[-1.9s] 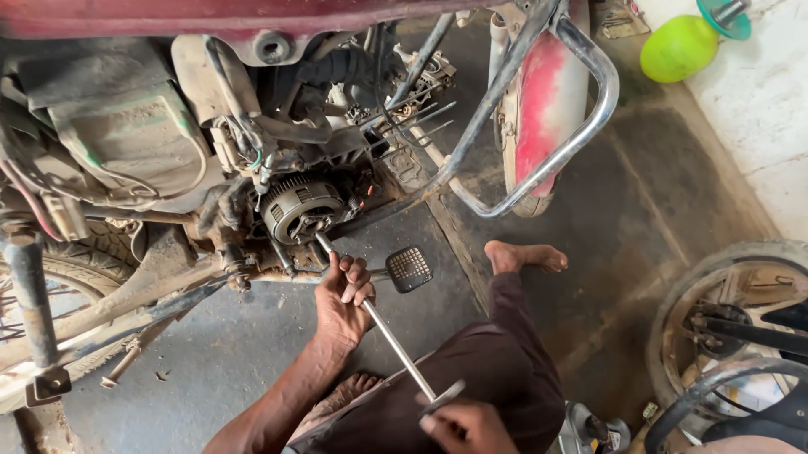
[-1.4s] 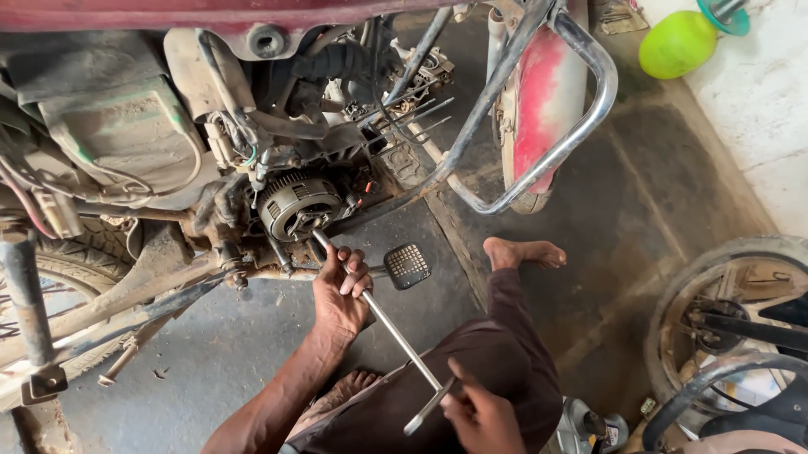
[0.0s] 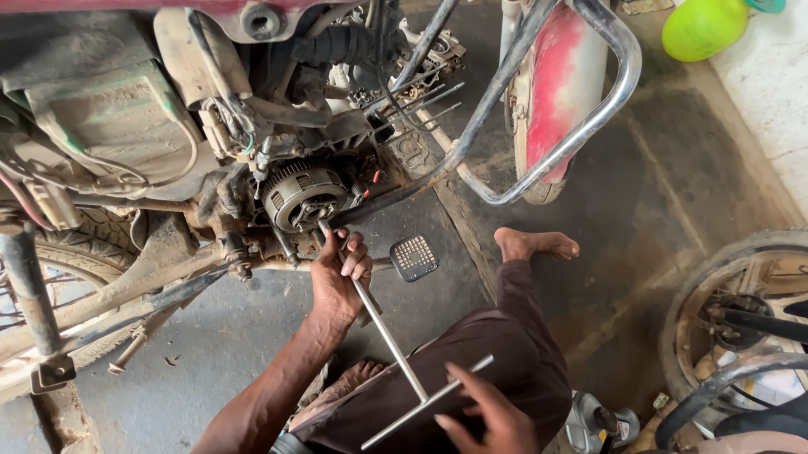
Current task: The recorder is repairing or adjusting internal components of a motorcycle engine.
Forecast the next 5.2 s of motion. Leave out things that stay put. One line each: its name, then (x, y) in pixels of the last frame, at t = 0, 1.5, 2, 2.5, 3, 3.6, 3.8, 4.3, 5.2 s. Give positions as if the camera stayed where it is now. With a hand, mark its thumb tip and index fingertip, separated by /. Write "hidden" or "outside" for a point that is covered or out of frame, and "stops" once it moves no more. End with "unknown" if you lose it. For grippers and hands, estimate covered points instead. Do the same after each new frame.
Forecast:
steel T-handle socket wrench: (385, 334) (402, 319) (399, 326) (402, 319) (398, 325) (405, 315) (407, 315) (410, 316) (419, 314)
left hand: (326, 231)/(340, 236) (326, 226)/(344, 235) (321, 223)/(339, 231) (337, 222)/(367, 223) (342, 231)/(370, 227) (406, 279)/(422, 288) (411, 281)/(425, 288) (404, 270)/(418, 275) (398, 258)/(407, 257)
right hand: (446, 409)/(456, 367) (457, 392)/(469, 352) (449, 377)/(427, 356) (454, 396)/(444, 366) (442, 395)/(437, 358) (446, 394)/(437, 362) (446, 397)/(440, 362) (505, 364)/(509, 340) (477, 442)/(460, 404)

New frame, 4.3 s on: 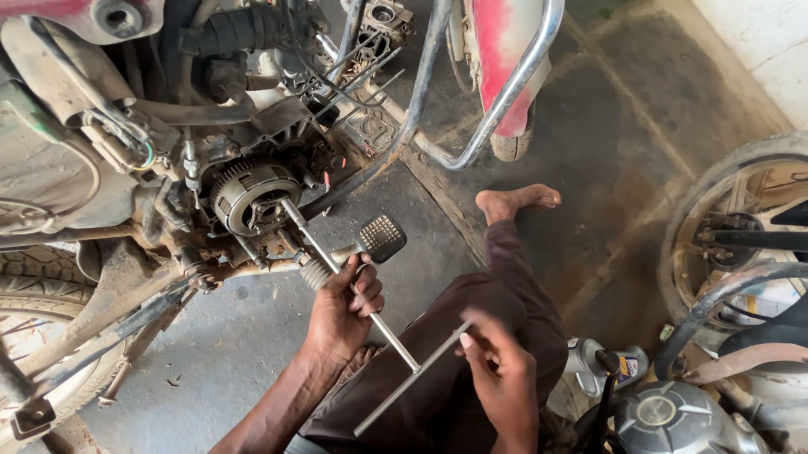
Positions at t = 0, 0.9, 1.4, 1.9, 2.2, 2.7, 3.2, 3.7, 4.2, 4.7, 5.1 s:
left hand: (351, 257)/(366, 260) (338, 247)/(347, 244) (333, 251)/(343, 248) (330, 240)/(340, 236) (316, 237)/(333, 239) (310, 238)/(331, 242) (307, 244)/(328, 247) (355, 266)/(378, 282) (326, 257)/(356, 280) stops
right hand: (468, 335)/(472, 310) (444, 419)/(421, 384) (412, 405)/(411, 384) (434, 386)/(435, 357) (446, 385)/(438, 337) (442, 385)/(437, 338) (421, 392)/(424, 334) (466, 329)/(481, 298) (447, 436)/(434, 425) (421, 407)/(401, 386) (455, 381)/(451, 359)

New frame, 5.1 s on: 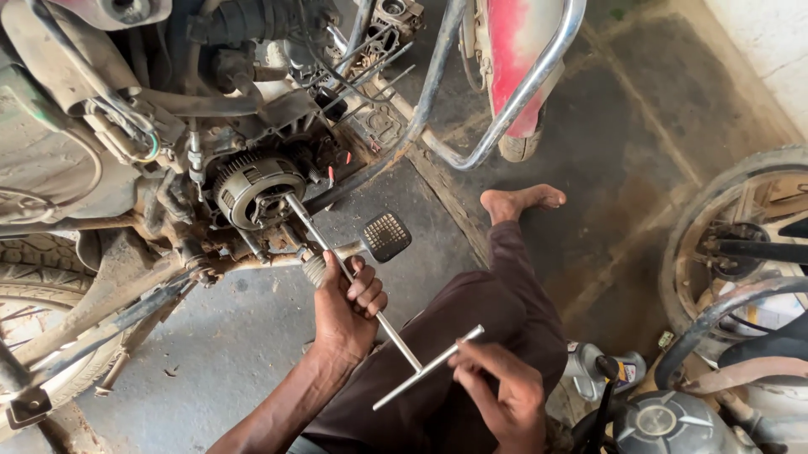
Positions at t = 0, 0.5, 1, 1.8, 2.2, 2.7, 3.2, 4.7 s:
steel T-handle socket wrench: (366, 300) (364, 300) (386, 281) (340, 322) (341, 324) (349, 316) (336, 328) (336, 326)
left hand: (324, 250)/(355, 268) (320, 247)/(350, 265) (318, 225)/(349, 233) (280, 262)/(286, 242) (276, 262)/(276, 234) (259, 242)/(251, 221) (292, 265)/(301, 258) (288, 260)/(299, 256)
right hand: (455, 377)/(451, 355) (431, 378)/(419, 356) (465, 320)/(444, 316) (395, 395)/(386, 367) (399, 396)/(388, 362) (415, 368)/(404, 342) (402, 397)/(384, 370) (396, 406)/(385, 390)

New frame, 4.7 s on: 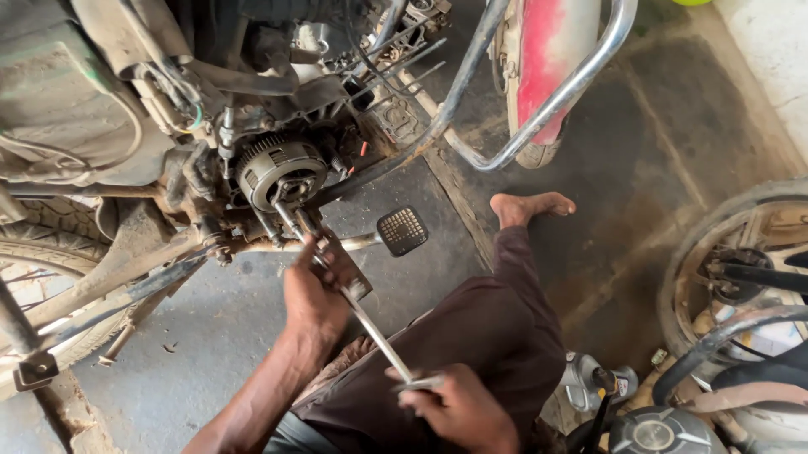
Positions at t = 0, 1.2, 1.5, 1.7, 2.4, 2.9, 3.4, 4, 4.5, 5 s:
steel T-handle socket wrench: (357, 310) (360, 311) (365, 309) (376, 296) (371, 313) (365, 306) (362, 302) (373, 299) (369, 302) (363, 309)
left hand: (314, 242)/(326, 239) (296, 220)/(290, 203) (297, 218)/(291, 206) (300, 215)/(294, 210) (285, 216)/(291, 212) (284, 214)/(288, 210) (282, 211)/(286, 207) (286, 205)/(287, 202) stops
right hand: (411, 392)/(400, 377) (433, 351)/(423, 358) outside/(367, 443) (462, 384)/(463, 356) (415, 385)/(411, 375) (405, 374)/(432, 343) (432, 369)/(457, 345) (436, 364)/(408, 366) (441, 361)/(412, 365) (409, 383)/(431, 369)

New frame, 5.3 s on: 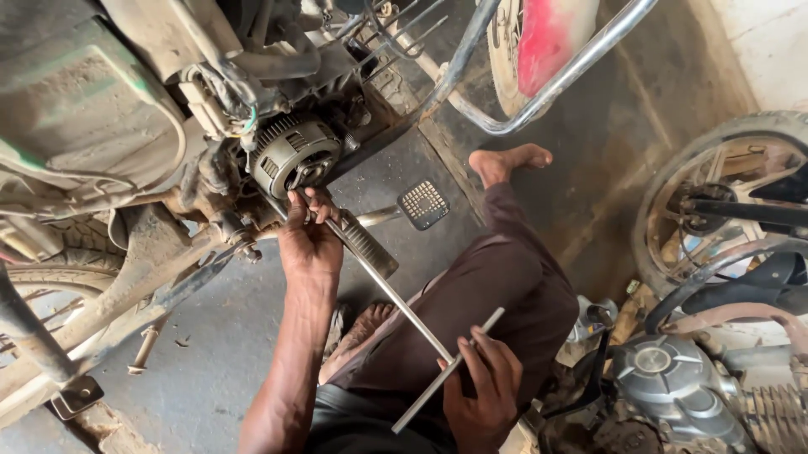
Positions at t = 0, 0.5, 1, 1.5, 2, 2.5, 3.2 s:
steel T-handle socket wrench: (388, 290) (392, 277) (385, 287) (396, 284) (404, 273) (394, 277) (388, 291)
left hand: (287, 193)/(296, 194) (288, 193)/(297, 193) (286, 194)/(296, 192) (289, 194)/(297, 190) (291, 195)/(301, 192) (301, 196)/(304, 190) (310, 201)/(303, 190)
right hand: (448, 356)/(470, 341) (451, 340)/(462, 322) (464, 332)/(433, 338) (462, 339)/(460, 321) (462, 339)/(479, 311) (466, 318)/(463, 303) (442, 351)/(455, 334)

